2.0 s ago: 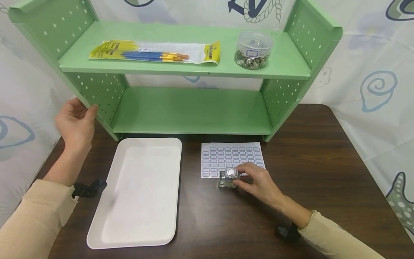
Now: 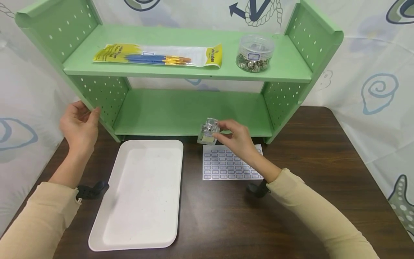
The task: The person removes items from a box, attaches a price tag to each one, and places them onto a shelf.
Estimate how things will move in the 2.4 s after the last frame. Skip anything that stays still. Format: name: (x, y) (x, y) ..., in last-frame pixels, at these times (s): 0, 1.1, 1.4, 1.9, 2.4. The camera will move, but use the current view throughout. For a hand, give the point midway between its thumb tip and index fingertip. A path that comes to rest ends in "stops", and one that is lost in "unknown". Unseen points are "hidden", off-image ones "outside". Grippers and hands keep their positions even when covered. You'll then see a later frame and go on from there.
small clear glass perfume bottle: (208, 133) (203, 122) stops
right hand: (209, 132) (202, 120) (201, 118) (200, 117) unknown

